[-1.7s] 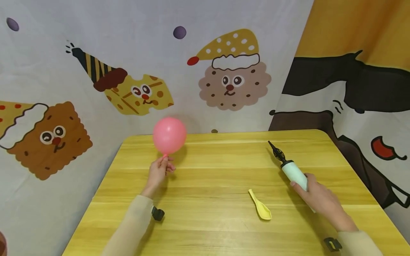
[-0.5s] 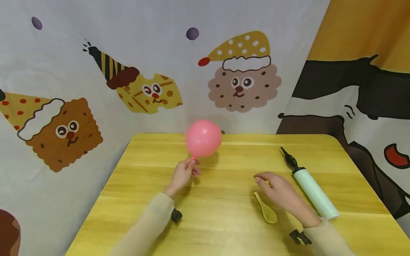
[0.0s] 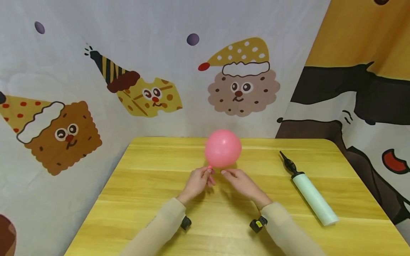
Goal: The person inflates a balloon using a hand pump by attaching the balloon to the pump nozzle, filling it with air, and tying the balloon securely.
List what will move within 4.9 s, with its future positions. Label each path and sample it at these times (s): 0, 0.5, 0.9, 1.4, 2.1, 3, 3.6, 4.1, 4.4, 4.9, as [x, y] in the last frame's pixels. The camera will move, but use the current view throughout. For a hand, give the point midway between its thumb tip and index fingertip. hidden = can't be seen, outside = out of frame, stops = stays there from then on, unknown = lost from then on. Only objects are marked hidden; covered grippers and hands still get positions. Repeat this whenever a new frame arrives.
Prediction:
pink balloon: [223, 149] [219, 152] [225, 150] [239, 145] [234, 143] [215, 157] [205, 167] [190, 166] [190, 166] [193, 168]
left hand: [214, 172] [221, 181] [225, 179] [227, 181] [233, 188] [219, 170] [222, 179] [207, 170] [207, 170] [214, 180]
right hand: [222, 172] [218, 176] [220, 168] [237, 157] [237, 158] [223, 176] [220, 187] [223, 182] [222, 182] [230, 184]

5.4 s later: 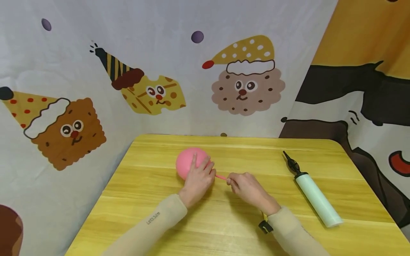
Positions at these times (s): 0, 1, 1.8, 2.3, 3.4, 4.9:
pink balloon: [193, 165] [203, 165] [204, 164] [190, 163] [210, 201] [213, 194]
left hand: [212, 175] [221, 183] [228, 182] [212, 170] [223, 170] [227, 158]
right hand: [229, 184] [232, 186] [233, 183] [247, 186] [241, 151] [230, 175]

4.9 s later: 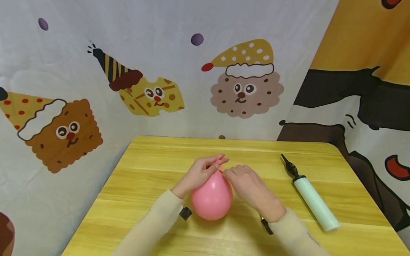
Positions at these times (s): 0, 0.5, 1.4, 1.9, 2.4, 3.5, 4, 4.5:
pink balloon: [211, 197] [205, 188] [219, 192] [217, 204] [211, 207] [216, 206] [225, 214] [225, 212]
left hand: [226, 161] [230, 170] [223, 160] [221, 168] [220, 173] [222, 172] [238, 180] [237, 176]
right hand: [229, 178] [229, 176] [231, 166] [222, 166] [220, 172] [223, 172] [241, 179] [243, 177]

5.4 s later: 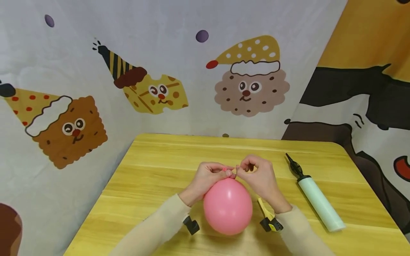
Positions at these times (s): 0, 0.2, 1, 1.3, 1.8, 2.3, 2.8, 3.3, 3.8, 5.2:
pink balloon: [228, 207] [225, 205] [215, 206] [216, 207] [232, 197] [232, 196] [226, 191] [229, 180] [227, 175] [170, 153]
left hand: [234, 171] [232, 170] [231, 175] [228, 186] [230, 179] [227, 171] [225, 167] [219, 161] [212, 154] [163, 148]
right hand: [240, 172] [238, 171] [233, 173] [232, 176] [236, 173] [233, 171] [232, 174] [231, 169] [233, 175] [260, 162]

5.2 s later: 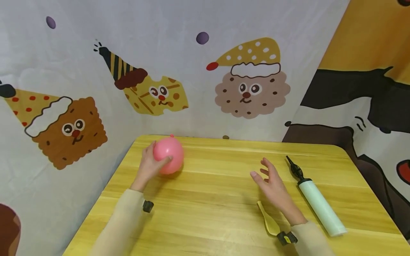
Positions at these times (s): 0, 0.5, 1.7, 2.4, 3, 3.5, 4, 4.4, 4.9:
pink balloon: [168, 155] [158, 153] stops
mint green hand pump: [316, 198] [316, 198] [314, 196] [315, 197] [314, 197] [312, 197] [313, 196] [312, 196] [303, 188]
yellow balloon: [270, 222] [270, 222] [270, 222] [275, 222] [241, 193] [214, 181] [211, 183] [214, 180] [213, 168]
left hand: [163, 149] [151, 146] [267, 210] [262, 211] [235, 192] [219, 180] [218, 183] [223, 178] [217, 165]

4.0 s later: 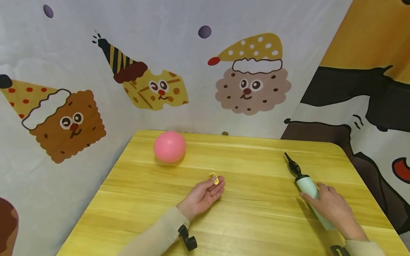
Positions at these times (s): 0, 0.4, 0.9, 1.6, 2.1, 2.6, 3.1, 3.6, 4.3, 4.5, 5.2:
mint green hand pump: [311, 193] [310, 192] [302, 185] [264, 195] [257, 195] [251, 194] [246, 192] [244, 190] [244, 189] [243, 188] [240, 189]
yellow balloon: [215, 178] [218, 175] [214, 164] [215, 156] [213, 156] [214, 159] [212, 156] [209, 155] stops
left hand: [218, 178] [222, 174] [217, 162] [218, 154] [219, 154] [221, 158] [218, 156] [214, 154] [217, 155] [221, 155] [216, 154]
right hand: [313, 190] [312, 197] [305, 188] [263, 200] [255, 201] [250, 198] [245, 196] [243, 195] [243, 192] [242, 193] [238, 193]

